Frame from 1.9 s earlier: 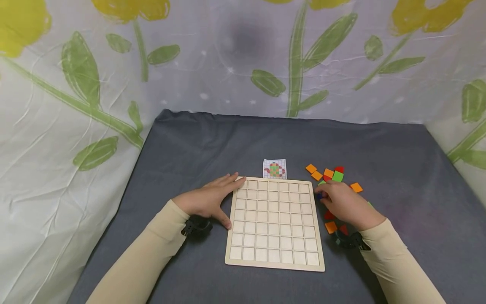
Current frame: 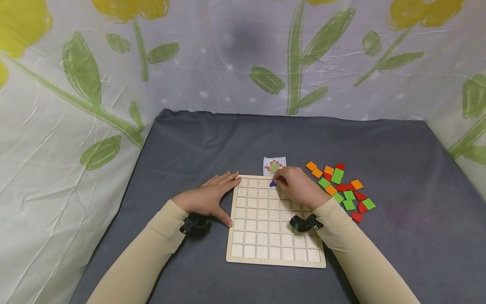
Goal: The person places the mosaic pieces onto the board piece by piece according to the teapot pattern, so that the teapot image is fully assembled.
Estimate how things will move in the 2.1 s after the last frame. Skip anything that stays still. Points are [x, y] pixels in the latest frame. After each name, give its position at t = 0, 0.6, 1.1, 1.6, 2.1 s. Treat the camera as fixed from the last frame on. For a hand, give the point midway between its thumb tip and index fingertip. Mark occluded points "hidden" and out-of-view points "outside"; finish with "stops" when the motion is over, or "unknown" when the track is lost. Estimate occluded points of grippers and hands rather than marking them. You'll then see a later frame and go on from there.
right hand: [267, 183] [266, 186] [284, 172] [307, 170] [305, 174]

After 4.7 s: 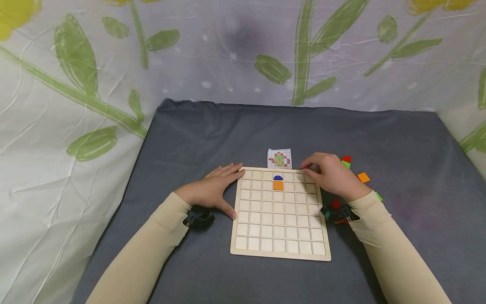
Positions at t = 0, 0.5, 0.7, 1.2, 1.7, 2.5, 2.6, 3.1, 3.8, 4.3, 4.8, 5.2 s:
red quarter-circle tile: [346, 159] [345, 159] [345, 159] [343, 158] [339, 160] [293, 179] [292, 182] [287, 185] stops
right hand: [295, 171] [335, 156] [336, 157] [337, 159] [325, 161] [285, 181] [282, 182] [279, 186] [285, 180] [310, 166] [320, 166] [322, 168]

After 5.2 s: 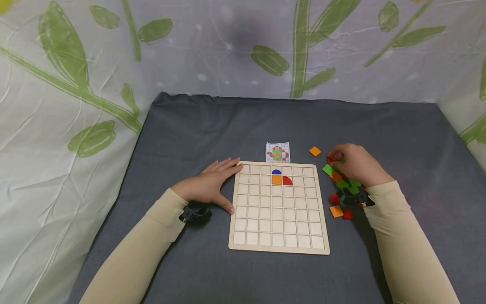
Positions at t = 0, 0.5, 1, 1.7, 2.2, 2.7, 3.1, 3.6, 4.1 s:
red quarter-circle tile: [330, 160] [325, 162] [315, 163] [268, 177] stops
right hand: [321, 162] [317, 164] [306, 165] [264, 177] [260, 181] [266, 173] [297, 164] [310, 173] [311, 175]

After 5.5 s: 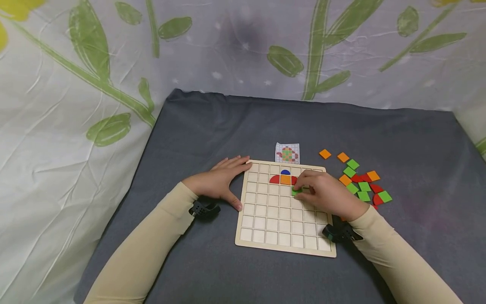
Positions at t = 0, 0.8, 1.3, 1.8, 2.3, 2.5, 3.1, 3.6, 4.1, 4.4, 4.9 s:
green square tile: [349, 171] [349, 171] [349, 171] [347, 172] [322, 174] [311, 178] [285, 192] stops
right hand: [288, 195] [323, 173] [339, 173] [336, 174] [317, 176] [305, 181] [278, 195] [278, 195] [302, 175] [326, 165] [339, 163]

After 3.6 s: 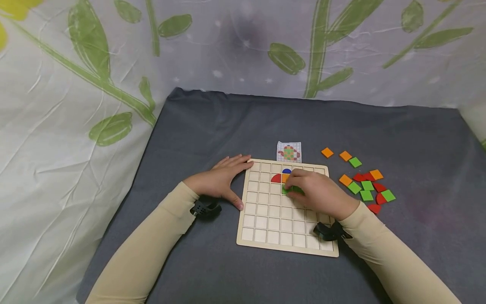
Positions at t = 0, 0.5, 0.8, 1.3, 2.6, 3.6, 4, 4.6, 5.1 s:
green square tile: [355, 162] [355, 162] [355, 162] [356, 161] [280, 188] stops
right hand: [280, 194] [304, 174] [328, 164] [341, 162] [274, 188] [270, 190] [273, 192] [295, 184] [324, 168]

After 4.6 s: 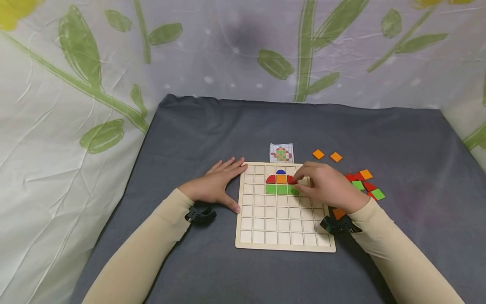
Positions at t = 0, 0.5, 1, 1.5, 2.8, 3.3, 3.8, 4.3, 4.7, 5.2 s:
orange square tile: [336, 157] [336, 157] [336, 157] [333, 158] [293, 201] stops
green square tile: [345, 187] [345, 187] [345, 187] [345, 187] [345, 187] [345, 187] [345, 187] [344, 187] [342, 190] [321, 194]
right hand: [287, 185] [315, 169] [326, 159] [326, 163] [287, 206] [293, 198] [330, 186] [333, 190] [334, 193] [313, 198]

